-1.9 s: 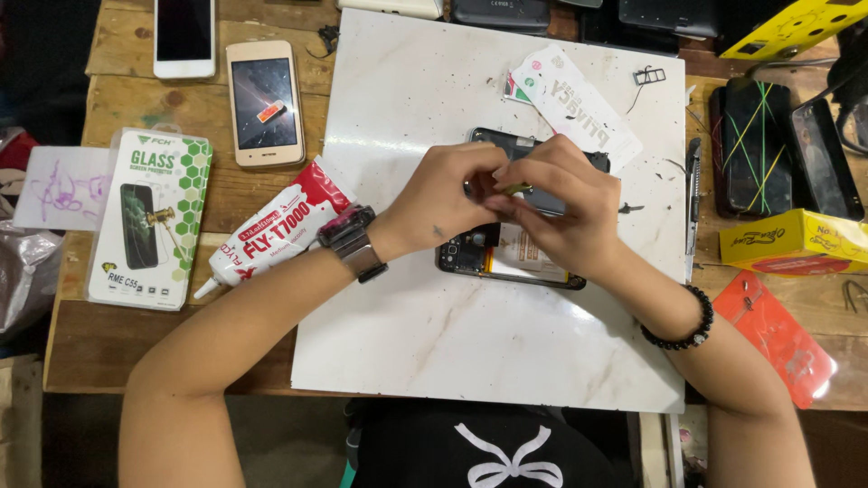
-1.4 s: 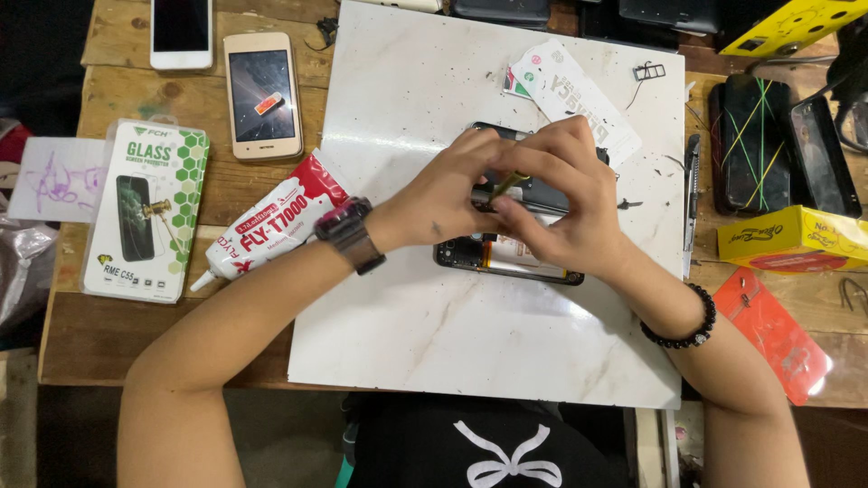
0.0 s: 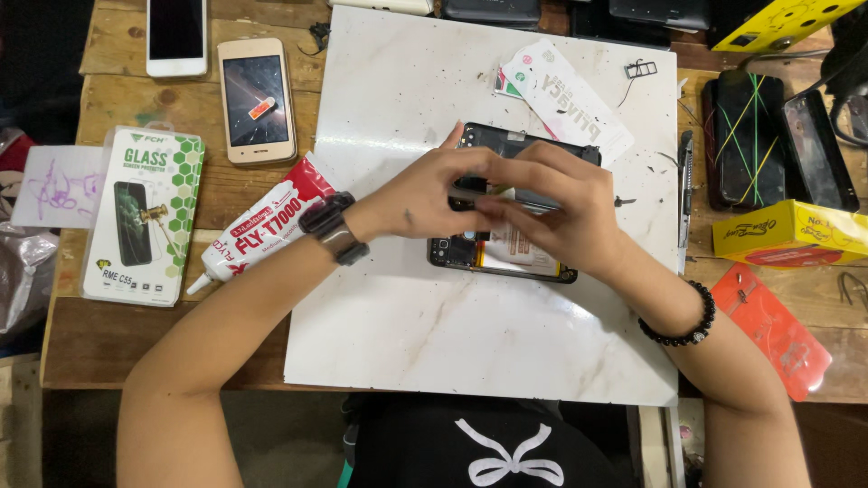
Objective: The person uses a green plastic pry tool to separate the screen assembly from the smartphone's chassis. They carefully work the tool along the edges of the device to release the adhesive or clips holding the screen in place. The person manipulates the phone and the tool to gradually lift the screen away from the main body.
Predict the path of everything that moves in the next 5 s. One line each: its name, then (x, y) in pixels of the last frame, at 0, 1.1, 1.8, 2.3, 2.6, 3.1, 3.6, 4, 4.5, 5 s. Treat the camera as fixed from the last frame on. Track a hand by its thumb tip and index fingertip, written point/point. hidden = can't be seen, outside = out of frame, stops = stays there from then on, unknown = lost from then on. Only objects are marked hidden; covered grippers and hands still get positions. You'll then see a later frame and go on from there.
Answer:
green pry tool: (496, 190) (587, 149) (538, 220) (528, 220) (528, 222) (543, 214) (557, 188) (572, 166) (667, 216) (667, 221)
opened smartphone with exposed battery: (502, 247) (503, 245) (501, 243) (500, 245) (494, 244) (486, 246) (473, 251) (471, 251) (461, 256) (460, 256)
dark phone back cover: (530, 155) (530, 155) (530, 155) (530, 155) (527, 227) (539, 218) (530, 183) (543, 167) (558, 174) (558, 174)
small black speaker module: hidden hidden hidden hidden hidden (596, 293) (596, 293) (596, 293) (629, 232) (626, 225)
left hand: (490, 221)/(497, 190) (479, 197)/(473, 203) (450, 277)/(450, 196) (442, 282)/(443, 200) (440, 280)/(439, 208) (431, 284)/(432, 215) (404, 296)/(398, 226) (406, 299)/(403, 225) (408, 313)/(413, 228) (412, 315)/(412, 229)
right hand: (494, 201)/(489, 170) (568, 155)/(578, 94) (526, 286)/(520, 200) (527, 290)/(518, 206) (525, 287)/(526, 215) (530, 275)/(519, 207) (542, 236)/(530, 185) (554, 213)/(547, 163) (637, 248)/(623, 215) (636, 227)/(634, 217)

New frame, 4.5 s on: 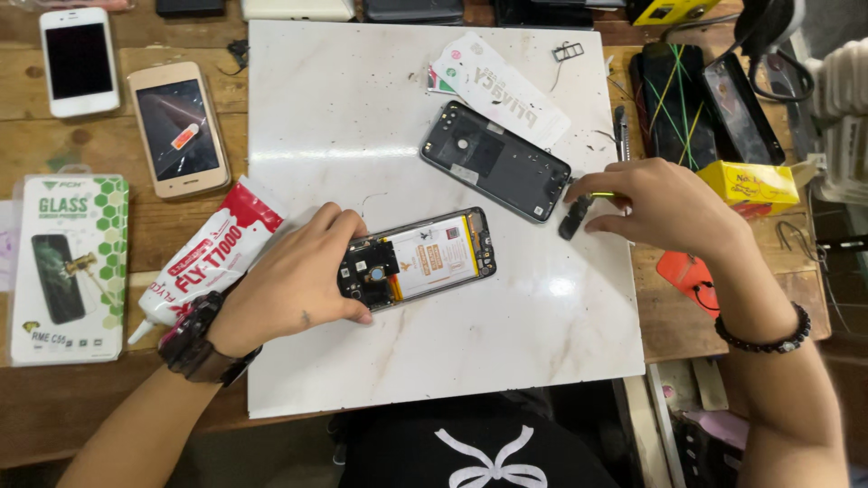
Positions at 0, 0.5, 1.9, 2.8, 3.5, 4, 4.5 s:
green pry tool: (610, 197) (611, 201) (668, 171) (638, 191) (613, 206) (561, 213) (575, 251)
opened smartphone with exposed battery: (416, 259) (415, 259) (533, 137) (559, 149) (500, 240) (460, 254) (445, 246)
small black speaker module: (575, 217) (572, 209) (564, 264) (564, 264) (564, 264) (564, 264) (553, 280)
left hand: (367, 324)/(363, 237) (371, 326)/(361, 238) (474, 138)/(490, 95) (497, 137)/(525, 133) (444, 297)/(458, 190) (405, 299)/(418, 212) (394, 294)/(400, 209)
right hand: (586, 230)/(570, 199) (584, 210)/(581, 201) (615, 187)/(640, 126) (624, 172)/(623, 159) (555, 242)/(547, 196) (531, 213)/(525, 192) (548, 294)/(571, 252)

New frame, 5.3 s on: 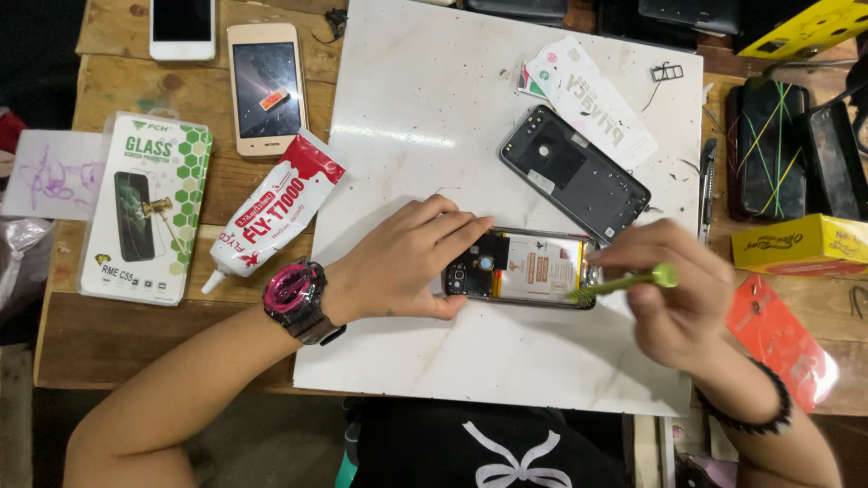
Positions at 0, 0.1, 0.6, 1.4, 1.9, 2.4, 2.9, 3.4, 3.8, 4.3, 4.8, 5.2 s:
green pry tool: (621, 283) (576, 285) (540, 289) (502, 302) (504, 299) (507, 297) (509, 294) (510, 311) (511, 326) (512, 316) (516, 306) (518, 298)
opened smartphone with exposed battery: (519, 267) (518, 266) (516, 274) (520, 276) (528, 271) (530, 273) (544, 276) (559, 281) (560, 278) (562, 279) (568, 287) (553, 290)
small black speaker module: (635, 289) (638, 287) (652, 275) stops
left hand: (460, 301)/(488, 218) (462, 301)/(488, 220) (461, 305)/(482, 216) (473, 309)/(508, 235) (472, 313)/(521, 233) (488, 313)/(521, 240) (499, 323)/(524, 221) (498, 333)/(524, 249) (497, 331)/(525, 260) (488, 323)/(513, 276) (485, 322)/(508, 284) (485, 325)/(502, 294)
right hand: (640, 285)/(605, 264) (584, 285)/(565, 270) (539, 291)/(532, 278) (488, 317)/(508, 301) (511, 305)/(499, 294) (497, 317)/(504, 314) (520, 302)/(510, 293) (526, 336)/(497, 342) (493, 346)/(498, 348) (523, 343)/(508, 348) (512, 343)/(513, 328) (511, 311)/(514, 284)

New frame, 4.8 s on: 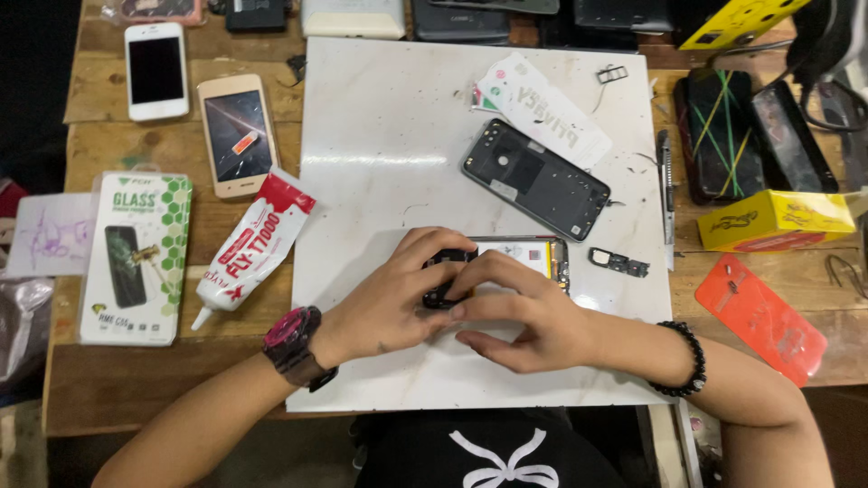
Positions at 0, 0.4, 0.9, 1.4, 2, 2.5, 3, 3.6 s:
green pry tool: (470, 299) (474, 292) (501, 283) (771, 179) (544, 255) (461, 273) (451, 283) hidden
opened smartphone with exposed battery: (496, 270) (485, 275) (479, 280) (495, 295) (495, 295) (479, 276) (475, 264) (471, 262)
left hand: (451, 320)/(467, 282) (451, 323)/(464, 292) (461, 310)/(465, 293) (532, 220)/(532, 213) (472, 230)/(484, 203) (416, 260)/(422, 235) (411, 270)/(432, 248) (405, 281)/(430, 252)
right hand: (472, 335)/(461, 317) (472, 307)/(464, 278) (484, 298)/(496, 264) (680, 194)/(836, 147) (524, 278)/(545, 209) (453, 292)/(448, 244) (445, 300)/(439, 262) (439, 307)/(435, 301)

